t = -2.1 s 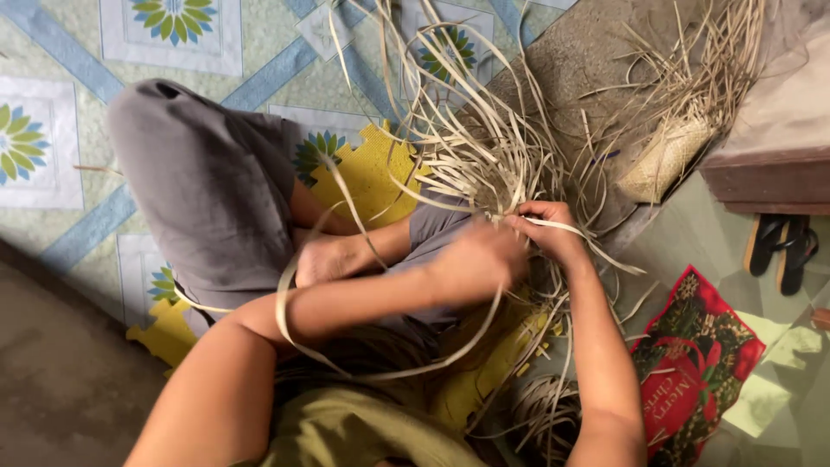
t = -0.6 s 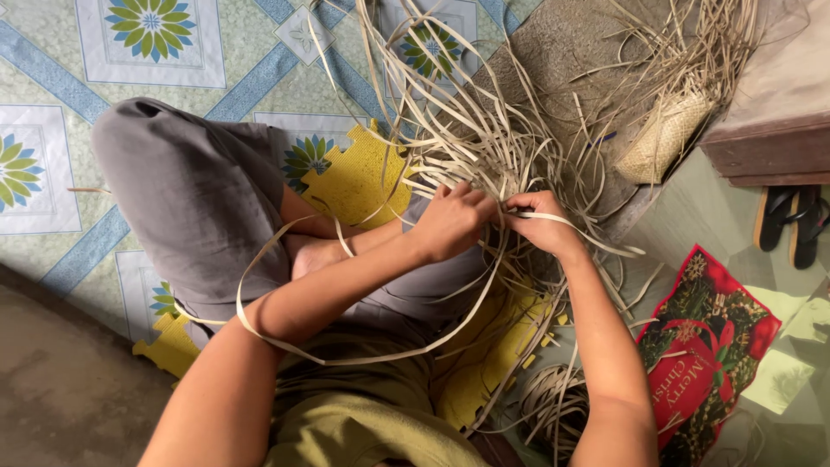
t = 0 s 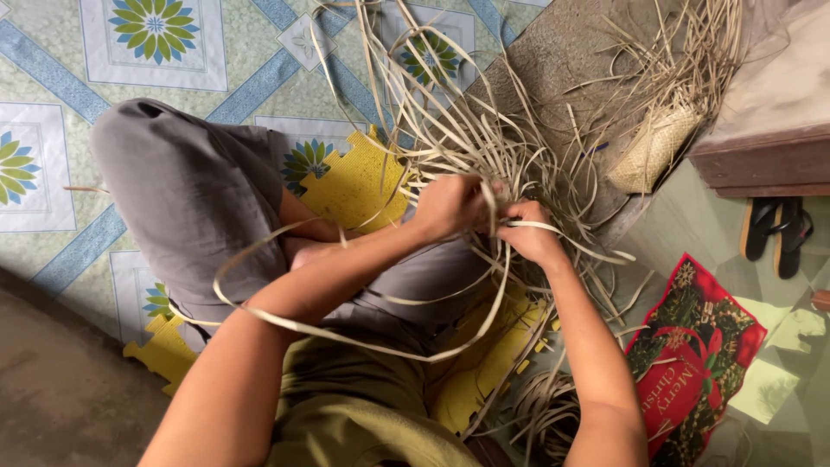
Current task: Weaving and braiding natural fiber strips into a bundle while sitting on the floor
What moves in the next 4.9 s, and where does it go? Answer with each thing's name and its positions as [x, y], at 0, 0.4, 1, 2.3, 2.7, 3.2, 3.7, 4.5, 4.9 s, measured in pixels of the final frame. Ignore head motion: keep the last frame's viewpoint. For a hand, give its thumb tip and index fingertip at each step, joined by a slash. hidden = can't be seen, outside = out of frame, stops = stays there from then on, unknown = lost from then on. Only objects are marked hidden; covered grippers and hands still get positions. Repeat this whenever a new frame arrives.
left hand: [492, 193]/[477, 201] outside [482, 239]/[479, 239] [497, 236]/[490, 236] [502, 227]/[496, 218] [495, 223]/[493, 222] [499, 232]/[495, 228] stops
right hand: [484, 228]/[484, 218] [476, 225]/[486, 225] [484, 221]/[490, 221] [484, 225]/[484, 219] [498, 227]/[498, 209] [490, 222]/[520, 215] [525, 284]/[506, 263] [603, 249]/[604, 225] [503, 233]/[502, 227]

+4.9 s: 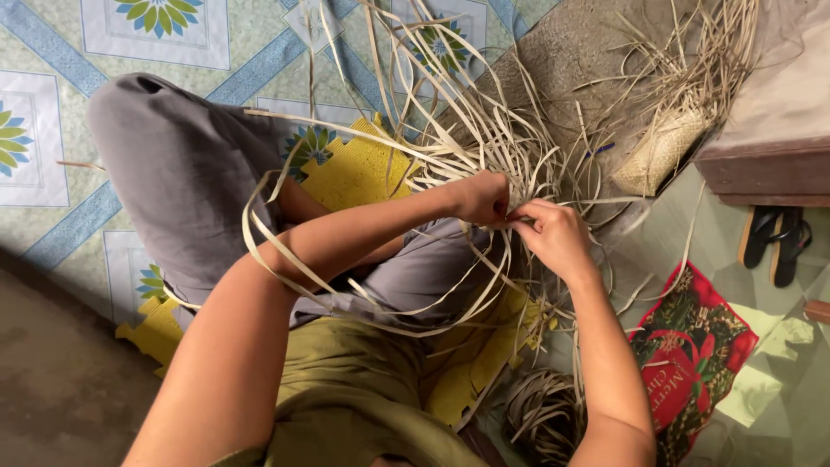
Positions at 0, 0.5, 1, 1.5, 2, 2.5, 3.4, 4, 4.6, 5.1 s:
left hand: [503, 229]/[501, 224] [503, 229]/[502, 226] [509, 221]/[503, 218] [512, 226]/[510, 225] [516, 225]/[510, 220] [516, 226]/[508, 230] [484, 81]/[482, 90] [490, 208]/[472, 190] [497, 223]/[485, 223] [495, 227]/[490, 214]

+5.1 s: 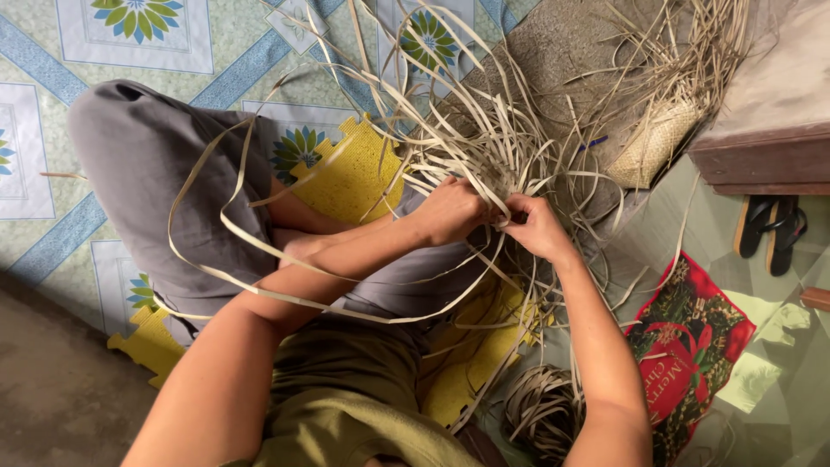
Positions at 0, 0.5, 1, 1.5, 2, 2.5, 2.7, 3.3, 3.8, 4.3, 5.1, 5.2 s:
partly woven fiber basket with long loose strips: [493, 178] [494, 177] [496, 175] [499, 177] [500, 181] [498, 180] [497, 179] [491, 176] [496, 182] [481, 178] stops
left hand: [485, 226]/[479, 212] [490, 220]/[476, 215] [480, 210]/[470, 212] [486, 215]/[478, 202] [480, 211]/[478, 212] [485, 217]/[482, 211] [486, 217]/[484, 210] [487, 208]/[491, 200] [498, 216]/[483, 215] [466, 195]/[470, 191] [441, 195]/[439, 188] [448, 194]/[441, 192]
right hand: [487, 221]/[492, 219] [493, 218]/[490, 213] [490, 217]/[489, 210] [492, 214]/[494, 211] [501, 216]/[517, 219] [500, 225]/[500, 218] [486, 222]/[497, 215] [736, 309]/[742, 300] [721, 314]/[724, 340] [485, 216]/[497, 196] [499, 178]/[489, 175] [495, 174]/[488, 170]

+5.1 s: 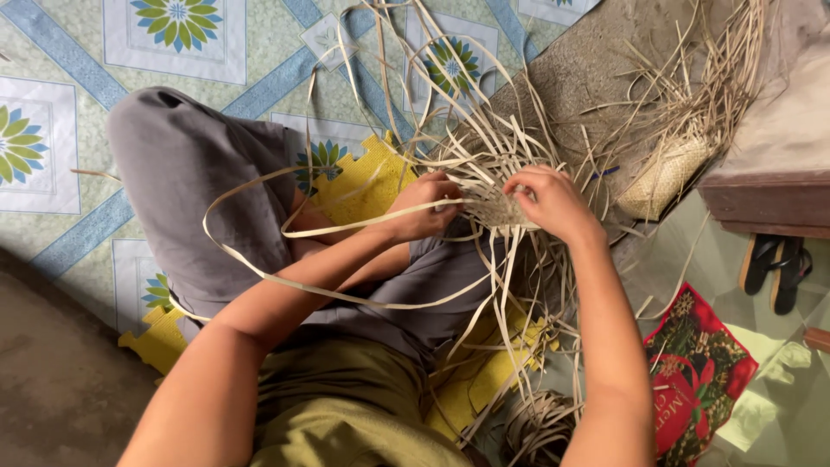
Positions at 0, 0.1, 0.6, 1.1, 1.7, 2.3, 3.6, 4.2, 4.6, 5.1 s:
left hand: [460, 211]/[458, 204] [467, 211]/[459, 208] [461, 227]/[446, 220] [475, 178]/[470, 198] [483, 172]/[479, 186] [480, 190]/[472, 196] [477, 199]/[464, 204] [481, 197]/[470, 200] [475, 195]/[471, 193] [479, 200]/[469, 200]
right hand: [518, 198]/[509, 194] [514, 194]/[508, 189] [540, 175]/[541, 169] [504, 204]/[492, 187] [502, 207]/[495, 184] [502, 207]/[499, 193] [494, 248]/[490, 246] [491, 242]/[496, 241] [518, 234]/[523, 236] [505, 238]/[512, 237]

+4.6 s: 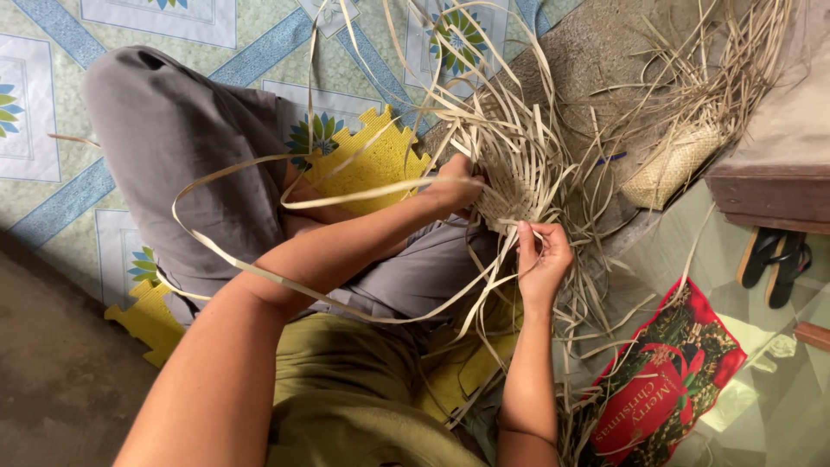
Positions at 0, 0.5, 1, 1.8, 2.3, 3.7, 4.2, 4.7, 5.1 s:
left hand: [479, 179]/[474, 177] [483, 186]/[472, 184] [486, 189]/[479, 188] [484, 173]/[450, 201] [491, 232]/[484, 227] [491, 224]/[490, 219] [500, 226]/[498, 221] [499, 230]/[491, 228] [493, 218]/[489, 215]
right hand: [522, 223]/[527, 225] [508, 227]/[516, 227] [460, 302]/[446, 291] [502, 219]/[504, 219] [511, 211]/[514, 215] [497, 231]/[504, 213] [506, 226]/[512, 209] [521, 228]/[525, 215] [490, 239]/[506, 213]

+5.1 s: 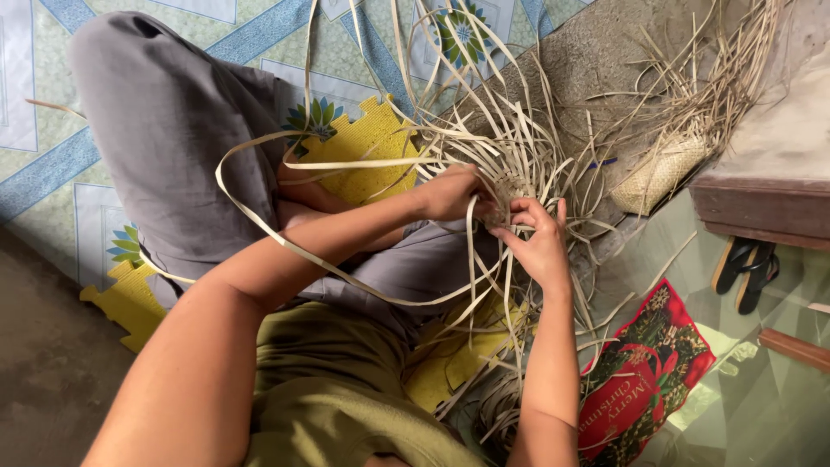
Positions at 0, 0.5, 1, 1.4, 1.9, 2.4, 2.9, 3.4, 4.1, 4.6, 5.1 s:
partly woven fiber basket with long loose strips: [506, 188] [503, 189] [510, 190] [511, 189] [513, 187] [517, 183] [522, 183] [522, 185] [520, 185] stops
left hand: [495, 211]/[491, 209] [469, 223]/[478, 218] [494, 221]/[496, 219] [495, 221]/[497, 220] [501, 223]/[496, 215] [500, 224]/[503, 212] [523, 219]/[516, 216] [523, 228]/[515, 216] [502, 224]/[509, 221] [514, 228]/[512, 221] [509, 235]/[515, 228]
right hand: [491, 233]/[508, 208] [489, 233]/[511, 222] [488, 233]/[512, 222] [493, 230]/[499, 224] [489, 228]/[514, 224] [501, 221]/[504, 217] [520, 221]/[524, 220] [517, 222]/[524, 222] [766, 290]/[753, 282] [512, 228]/[509, 220] [511, 234]/[511, 223]

